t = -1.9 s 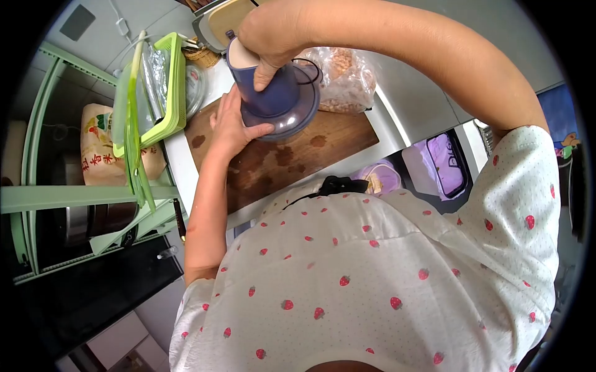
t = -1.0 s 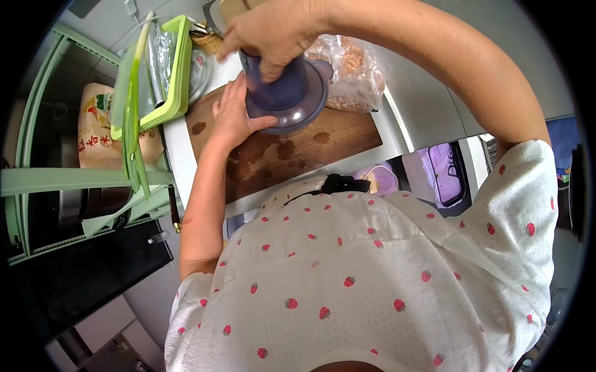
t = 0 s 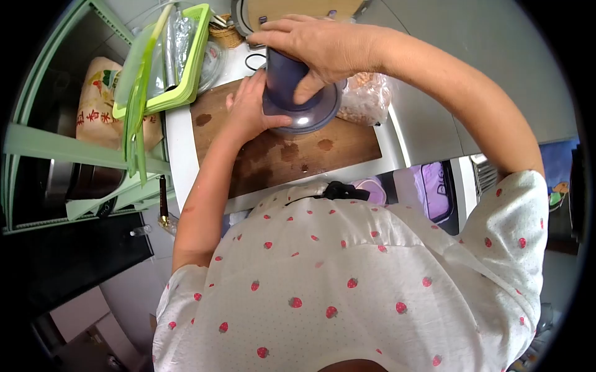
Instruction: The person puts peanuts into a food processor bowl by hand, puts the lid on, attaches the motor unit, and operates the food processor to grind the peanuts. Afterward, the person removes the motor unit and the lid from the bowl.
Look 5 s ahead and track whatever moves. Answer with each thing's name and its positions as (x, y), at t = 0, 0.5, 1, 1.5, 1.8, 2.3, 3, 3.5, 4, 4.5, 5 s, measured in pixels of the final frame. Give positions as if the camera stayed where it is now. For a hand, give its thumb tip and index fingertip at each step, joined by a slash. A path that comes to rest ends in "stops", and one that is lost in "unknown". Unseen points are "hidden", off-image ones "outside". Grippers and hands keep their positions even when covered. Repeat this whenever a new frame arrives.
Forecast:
blue food processor motor unit: (290, 73) (283, 74) (274, 77) (277, 73) (280, 72) (278, 74) (275, 73) (286, 28) (313, 18) (319, 31) (316, 38)
left hand: (288, 125)/(267, 73) (288, 123)/(260, 74) (287, 123)/(250, 77) unknown
right hand: (300, 79)/(249, 43) (312, 75)/(255, 39) (293, 75)/(266, 20) (307, 74)/(269, 23) (304, 79)/(281, 23) (308, 71)/(274, 26) (276, 78)/(286, 27) (303, 22)/outside (329, 11)/outside (326, 17)/outside unknown

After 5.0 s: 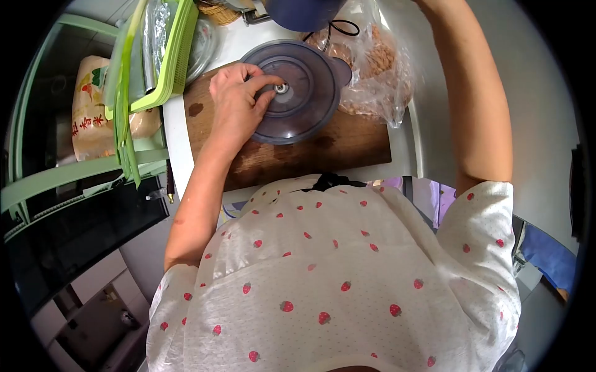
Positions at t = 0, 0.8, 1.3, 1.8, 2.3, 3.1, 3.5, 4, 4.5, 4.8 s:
blue food processor motor unit: (290, 29) (263, 69) (237, 79) (232, 90) (221, 102) (210, 108) (231, 101) (227, 100) (239, 93) (239, 93)

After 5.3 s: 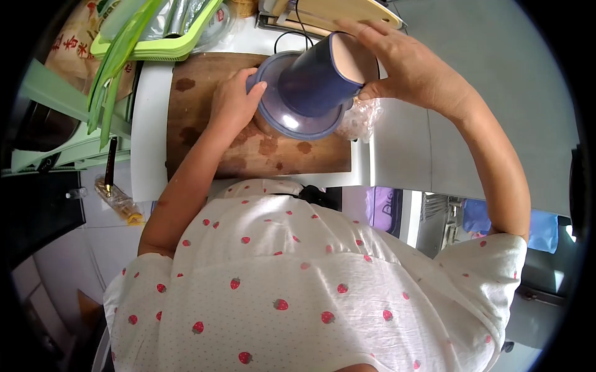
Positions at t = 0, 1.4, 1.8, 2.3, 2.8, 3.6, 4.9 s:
blue food processor motor unit: (323, 74) (336, 72) (332, 78) (327, 80) (332, 78) (352, 81) (310, 18)
translucent purple lid: (298, 97) (298, 97) (298, 97) (298, 97) (298, 97) (298, 97) (277, 97)
left hand: (263, 84)/(253, 71) (266, 55)/(263, 43) (256, 63)/(253, 52) (249, 74)/(244, 62) (323, 73)/(304, 8) (350, 92)/(356, 37) (328, 14)/outside
right hand: (367, 90)/(348, 20) (345, 70)/(358, 28) (334, 69)/(365, 52) (356, 77)/(340, 32) (352, 66)/(349, 41) (337, 71)/(341, 82) (338, 91)/(337, 91)

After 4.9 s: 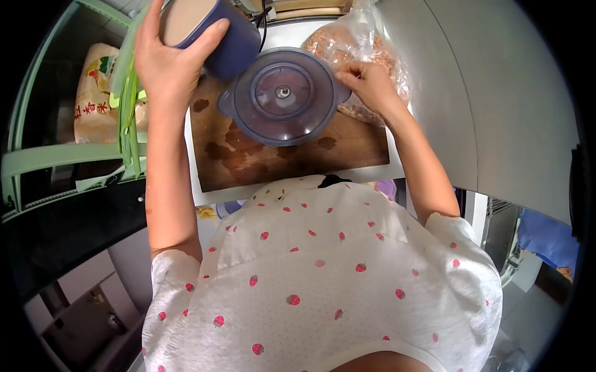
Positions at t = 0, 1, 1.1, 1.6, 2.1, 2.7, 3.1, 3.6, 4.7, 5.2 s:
blue food processor motor unit: (214, 33) (198, 50) (199, 52) (199, 62) (199, 63) (200, 65) (200, 67) (198, 70) (197, 70) (190, 61)
translucent purple lid: (283, 97) (378, 31) (367, 47) stops
chopper blade with white shaft: hidden (263, 99) (263, 99) (261, 100) (258, 104) (252, 103) (256, 103) (258, 105) (268, 111) (274, 111)
left hand: (224, 20)/outside (190, 20)/outside (191, 21)/outside (194, 30)/(152, 2) (192, 31)/(152, 6) (192, 34)/(153, 9) (192, 36)/(153, 12) (190, 39)/(150, 16) (192, 41)/(148, 14) (191, 37)/(146, 8)
right hand: (338, 75)/(341, 75) (419, 47)/(419, 47) (409, 50)/(415, 44) (286, 104)/(286, 87) (284, 101)/(285, 94) (284, 96)/(278, 93) (293, 96)/(288, 93) (289, 96)/(285, 95) (291, 103)/(290, 97) (289, 107)/(293, 101)

